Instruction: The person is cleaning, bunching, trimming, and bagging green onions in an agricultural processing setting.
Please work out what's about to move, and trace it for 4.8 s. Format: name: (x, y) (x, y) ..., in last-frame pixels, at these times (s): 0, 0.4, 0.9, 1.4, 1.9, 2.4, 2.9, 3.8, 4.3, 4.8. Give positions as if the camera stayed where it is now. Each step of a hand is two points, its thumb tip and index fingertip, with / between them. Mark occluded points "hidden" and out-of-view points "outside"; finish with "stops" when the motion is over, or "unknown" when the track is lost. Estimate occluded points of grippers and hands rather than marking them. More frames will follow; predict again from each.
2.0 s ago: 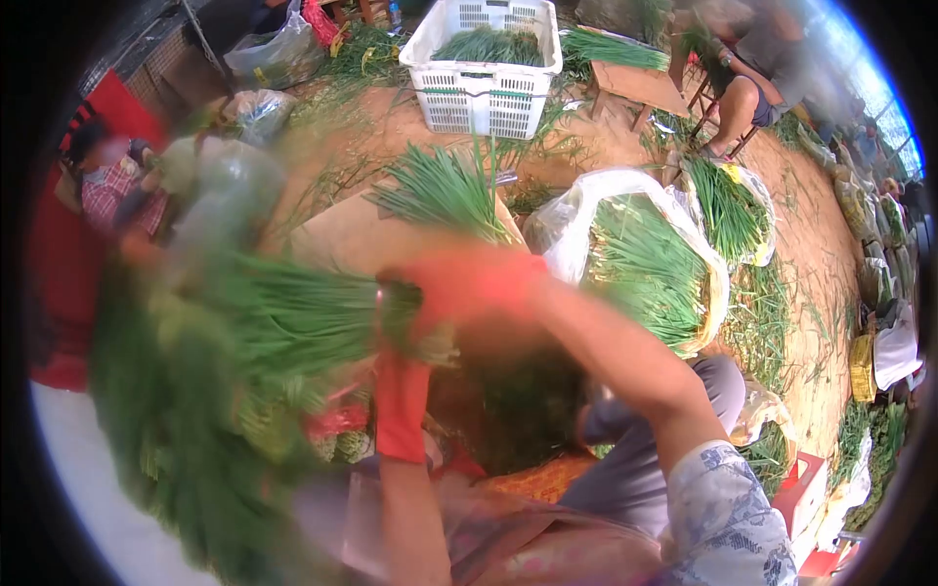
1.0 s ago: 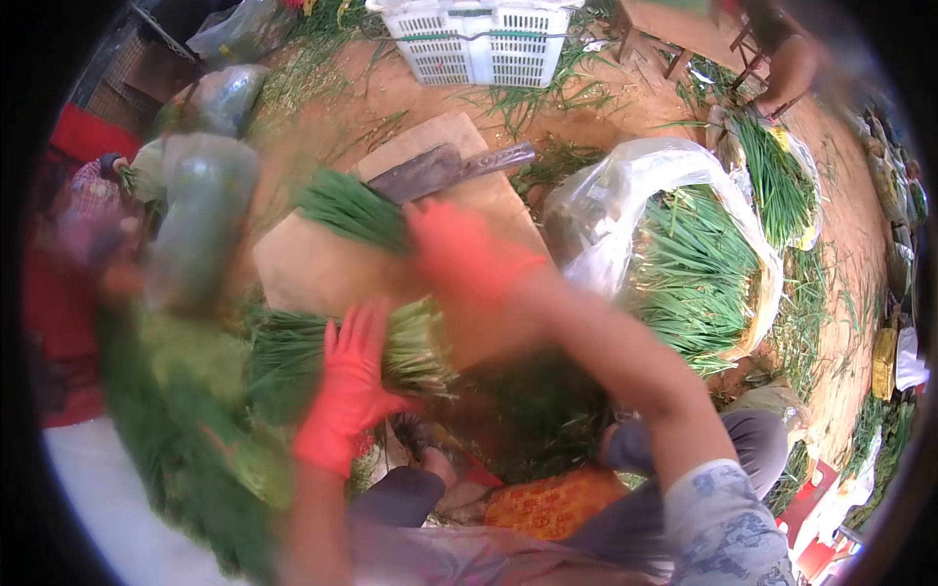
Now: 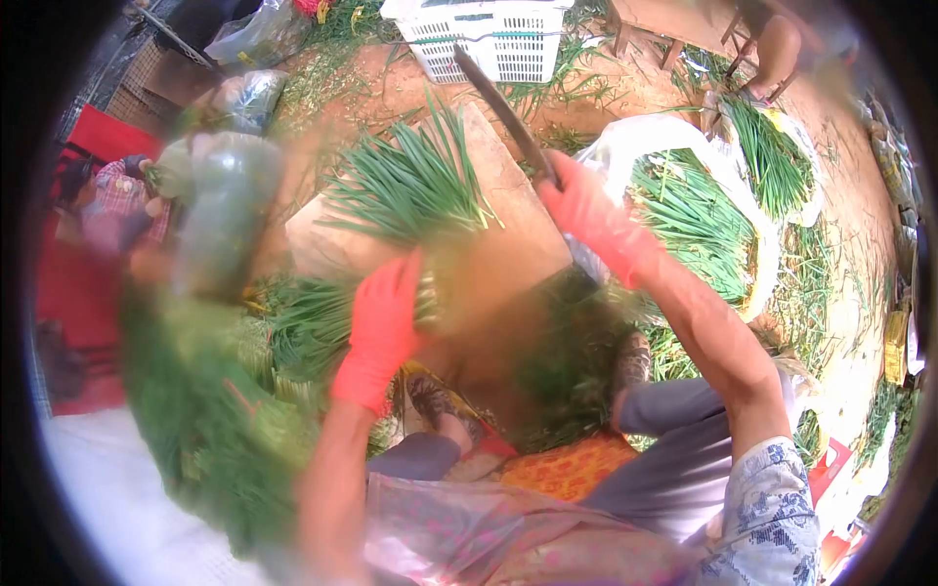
green onion bundle tied with red band: (337, 318) (338, 332) (354, 340) (346, 337) (347, 329) (349, 329) (347, 331) (331, 393) (443, 434) (493, 490)
metal cleaver: (513, 125) (424, 248) (454, 244) (439, 275) (433, 298) (440, 272) (431, 272) (442, 270) (440, 298) (426, 283)
left hand: (426, 327)/(415, 249) (423, 332)/(391, 255) (442, 332)/(416, 259) (441, 310)/(414, 273) (440, 307)/(415, 266) (439, 309)/(417, 267) (440, 308)/(416, 262) (369, 458)/(290, 361) (474, 487)/(384, 418) (520, 517)/(439, 458)
right hand: (540, 184)/(538, 172) (469, 285)/(460, 270) (500, 323)/(501, 309) (499, 359)/(508, 349) (469, 335)/(473, 327) (472, 339)/(472, 336) (477, 335)/(476, 332) (459, 356)/(460, 328) (516, 562)/(491, 567) (609, 479)/(601, 484)

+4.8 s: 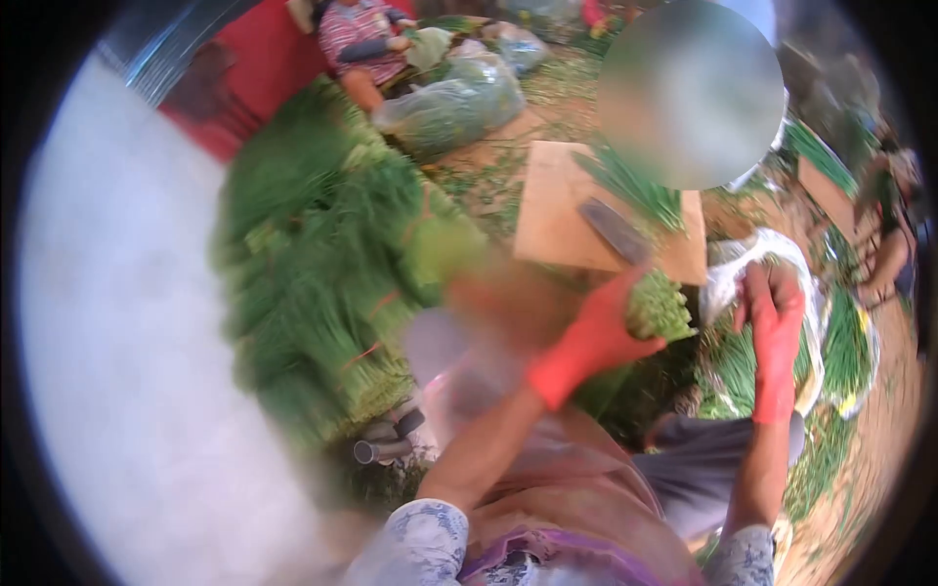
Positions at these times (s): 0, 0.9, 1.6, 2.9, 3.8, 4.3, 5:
green onion bundle tied with red band: (648, 319) (487, 293) (297, 363) hidden hidden hidden hidden
small loose bunch of green onions: (639, 190) (639, 190) (639, 190) (639, 190) (645, 176) (668, 180) (705, 306)
metal cleaver: (619, 234) (619, 234) (619, 234) (624, 234) (763, 237) (764, 252) (738, 276)
left hand: (659, 343)/(650, 263) (431, 378)/(469, 323) (300, 378)/(298, 377) (607, 300)/(612, 284) (655, 199)/(671, 199) (681, 202)/(686, 201) (727, 305)/(740, 286)
right hand: (753, 266)/(740, 291) (573, 330)/(542, 309) (482, 349)/(473, 317) (650, 281)/(656, 268) (769, 295)/(768, 289) (773, 311)/(772, 302) (765, 339)/(767, 318)

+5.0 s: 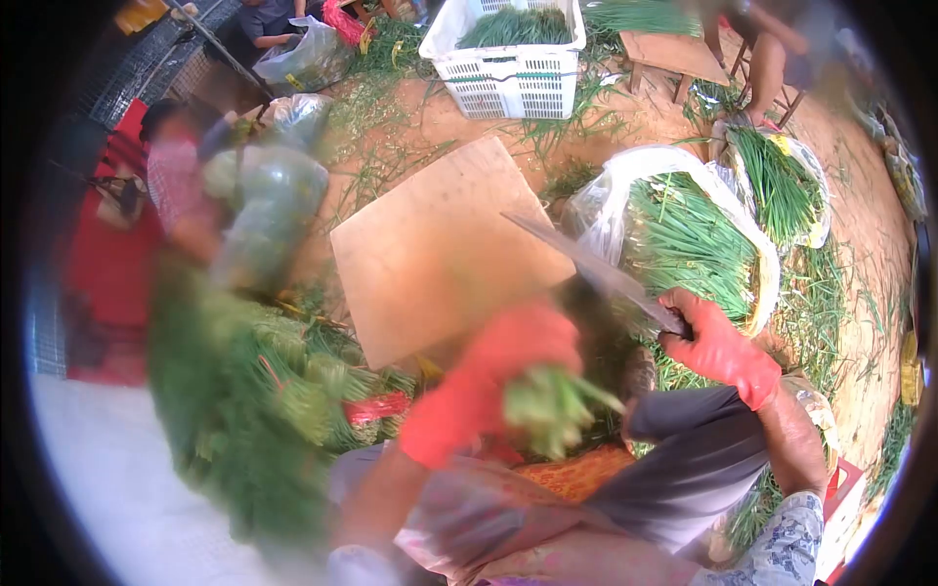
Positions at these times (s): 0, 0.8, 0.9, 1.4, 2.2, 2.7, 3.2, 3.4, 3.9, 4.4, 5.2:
small loose bunch of green onions: (539, 403) (538, 437) (511, 417) (461, 382) (518, 382) (480, 208) (383, 219) (407, 255) (409, 267) (400, 250) (400, 250)
metal cleaver: (598, 271) (535, 172) (508, 161) stops
large clear plastic bag of green onions: (677, 242) (677, 242) (677, 242) (677, 242) (677, 242) (677, 242) (677, 242) (677, 242) (677, 242) (677, 242) (663, 214)
left hand: (563, 399)/(571, 365) (551, 457)/(561, 436) (529, 434)/(534, 414) (443, 373)/(444, 334) (558, 479)/(584, 470) (482, 268)/(449, 238) (452, 294)/(426, 277) (448, 298)/(418, 281) (420, 320)/(377, 298) (648, 304)/(654, 260) (644, 167)/(663, 130)
right hand: (670, 339)/(662, 304) (578, 217)/(580, 198) (550, 194)/(550, 177) (545, 271)/(542, 266) (510, 425)/(496, 421) (415, 262)/(416, 240) (406, 259)/(407, 246) (419, 289)/(422, 275) (681, 266)/(686, 243) (693, 185)/(687, 182) (675, 179)/(672, 166)

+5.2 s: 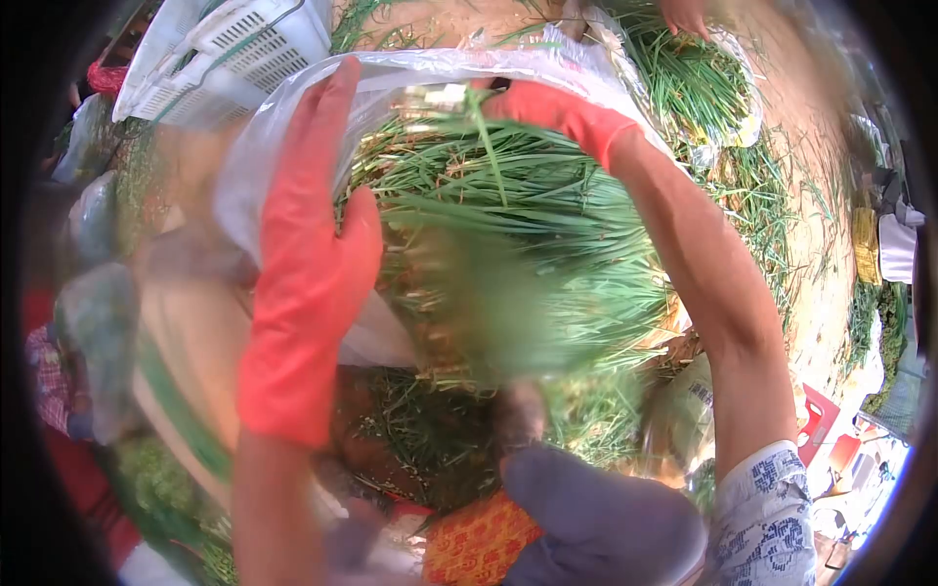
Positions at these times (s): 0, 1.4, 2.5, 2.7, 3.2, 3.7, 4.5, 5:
large clear plastic bag of green onions: (469, 212) (491, 220) (478, 231) (474, 230) (463, 233) (483, 222) (536, 237) (536, 237)
handful of untrimmed green onions: (476, 100) (596, 100) (426, 135) (440, 154) (439, 153) (579, 105) outside outside
left hand: (345, 188)/(348, 68) (334, 198)/(331, 79) (312, 168)/(298, 121) (281, 158)/(278, 115) (256, 181)/(252, 120) (269, 147)/(256, 97) outside/(535, 555) outside
right hand: (478, 131)/(472, 102) (567, 127)/(553, 76) (421, 159)/(393, 125) (447, 141)/(435, 118) (447, 136)/(435, 115) (568, 129)/(550, 71) outside outside

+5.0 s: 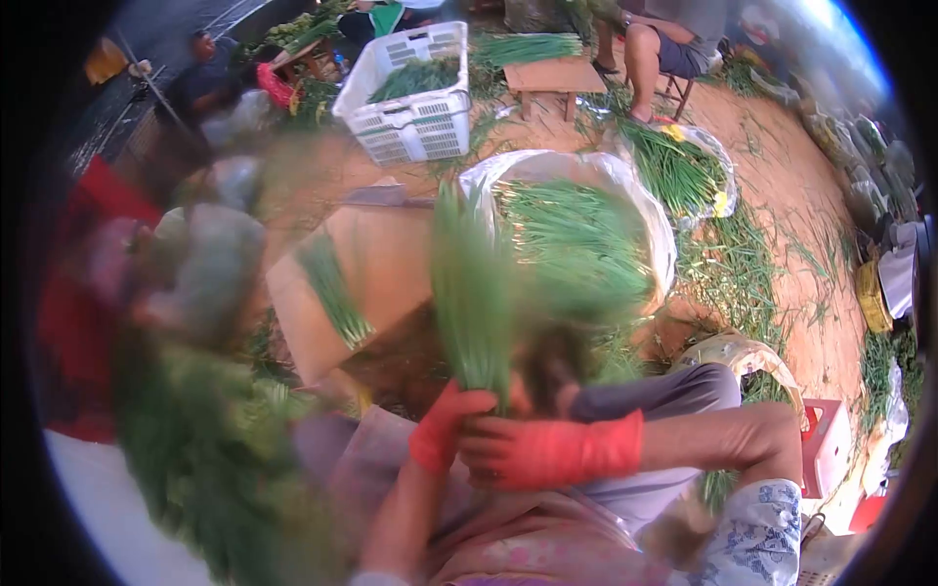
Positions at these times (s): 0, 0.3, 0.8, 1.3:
handful of untrimmed green onions: (472, 315) (473, 306) (470, 334) (438, 380)
left hand: (489, 396)/(510, 350) (495, 413)/(497, 357) (489, 405)/(475, 370) (376, 396)/(350, 366)
right hand: (509, 468)/(488, 460) (552, 372)/(552, 300) (410, 368)/(417, 363) (433, 355)/(429, 343)

